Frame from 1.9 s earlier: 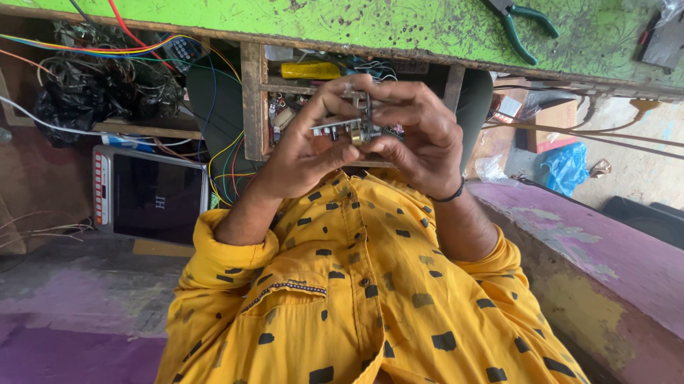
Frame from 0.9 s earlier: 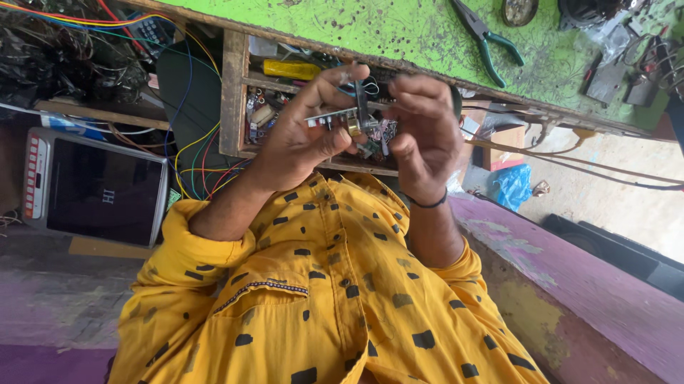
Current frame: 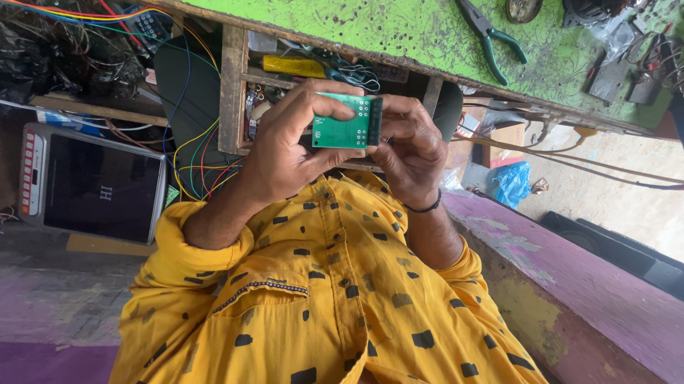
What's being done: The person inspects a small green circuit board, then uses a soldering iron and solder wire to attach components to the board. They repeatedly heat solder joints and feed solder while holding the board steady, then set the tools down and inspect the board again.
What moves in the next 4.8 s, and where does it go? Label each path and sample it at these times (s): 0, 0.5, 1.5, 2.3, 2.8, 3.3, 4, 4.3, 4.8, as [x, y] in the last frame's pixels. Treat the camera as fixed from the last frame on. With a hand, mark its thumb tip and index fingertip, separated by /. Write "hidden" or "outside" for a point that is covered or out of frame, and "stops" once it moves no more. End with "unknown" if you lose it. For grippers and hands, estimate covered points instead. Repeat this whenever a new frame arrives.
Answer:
green circuit board with black mounting plate: [345, 122] [353, 92] [348, 121] [345, 105] [354, 117] [358, 132] stops
left hand: [362, 156]/[346, 114] [320, 101]/[346, 82] [322, 91]/[321, 91] [333, 108]/[323, 86] [347, 151]/[340, 111] [351, 161]/[331, 142] [342, 160]/[342, 116] [345, 156]/[349, 115] [344, 160]/[351, 119]
right hand: [368, 148]/[371, 133] [355, 126]/[375, 97] [372, 104]/[369, 91] [355, 123]/[365, 93] [354, 143]/[380, 107] [353, 159]/[396, 144] [369, 160]/[379, 146] [368, 155]/[375, 148] [361, 153]/[377, 140]

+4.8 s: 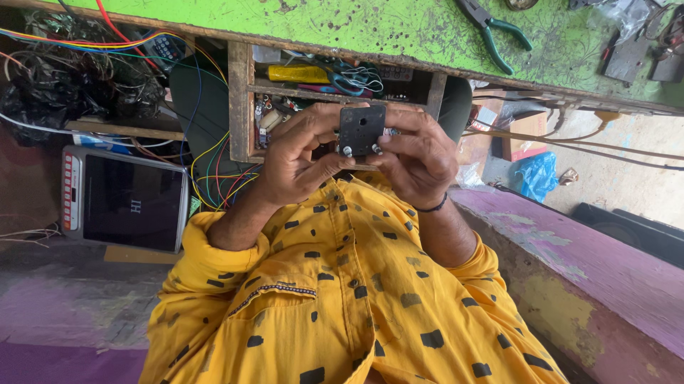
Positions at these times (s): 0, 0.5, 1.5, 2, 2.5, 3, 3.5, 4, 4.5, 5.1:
green circuit board with black mounting plate: [360, 131] [359, 109] [349, 123] [339, 118] [338, 118] [348, 129] [358, 138] [369, 125] [348, 124] [341, 116]
left hand: [349, 161]/[353, 120] [352, 139]/[346, 99] [367, 165]/[360, 132] [359, 153]/[337, 90] [355, 151]/[344, 85] [372, 163]/[362, 109] [361, 156]/[361, 104] [353, 132]/[354, 92] [336, 121]/[333, 97] [343, 116]/[337, 90]
right hand: [365, 153]/[381, 139] [376, 132]/[380, 122] [373, 128]/[382, 117] [361, 152]/[371, 135] [360, 143]/[372, 132] [369, 147]/[379, 135] [381, 157]/[387, 105] [383, 140]/[391, 102] [363, 125]/[365, 93] [359, 124]/[366, 94]

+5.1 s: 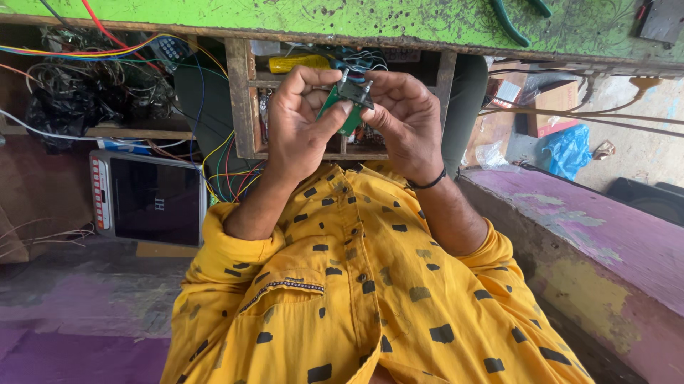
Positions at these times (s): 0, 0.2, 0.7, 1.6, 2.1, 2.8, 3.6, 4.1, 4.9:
green circuit board with black mounting plate: [345, 106] [345, 105] [357, 103] [354, 113] [358, 98] [360, 106] [353, 92] [368, 115] [366, 114]
left hand: [346, 105]/[338, 79] [343, 106]/[335, 82] [351, 114]/[349, 72] [346, 123]/[348, 85] [342, 108]/[348, 70] [338, 116]/[347, 89] [342, 109]/[332, 53] [343, 115]/[328, 61] [338, 115]/[330, 77]
right hand: [364, 112]/[370, 80] [364, 113]/[368, 82] [372, 112]/[375, 74] [369, 116]/[382, 111] [382, 99]/[386, 71] [389, 105]/[390, 79] [354, 137]/[384, 55] [374, 114]/[377, 72] [380, 109]/[393, 68]

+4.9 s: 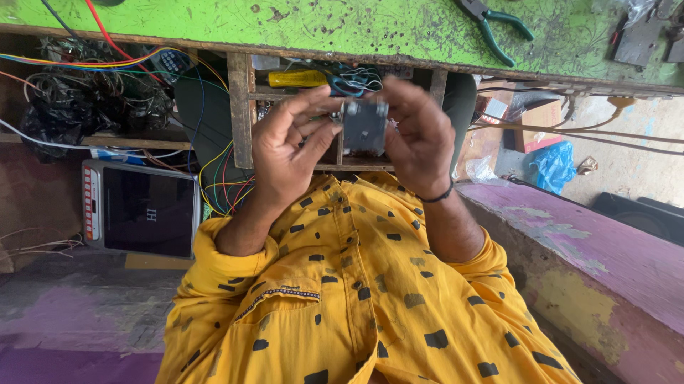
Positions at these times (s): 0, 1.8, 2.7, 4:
green circuit board with black mounting plate: [362, 126] [343, 6] stops
yellow spool of solder wire: hidden hidden [343, 154] [322, 120]
small round flux tin: hidden outside outside [376, 102]
left hand: [335, 127]/[327, 91] [292, 112]/[286, 93] [353, 161]/[349, 144] [351, 108]/[339, 109]

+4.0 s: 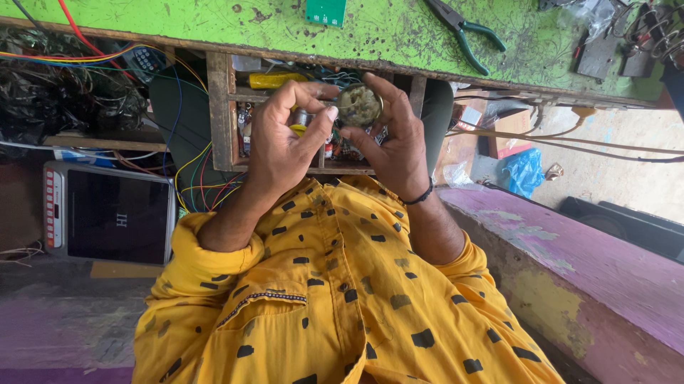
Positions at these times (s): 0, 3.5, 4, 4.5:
yellow spool of solder wire: [305, 123] hidden [270, 37] [260, 19]
small round flux tin: [358, 106] [476, 18] stops
right hand: [343, 134]/[371, 77] outside [585, 78]/[595, 67] [571, 70]/[585, 61]

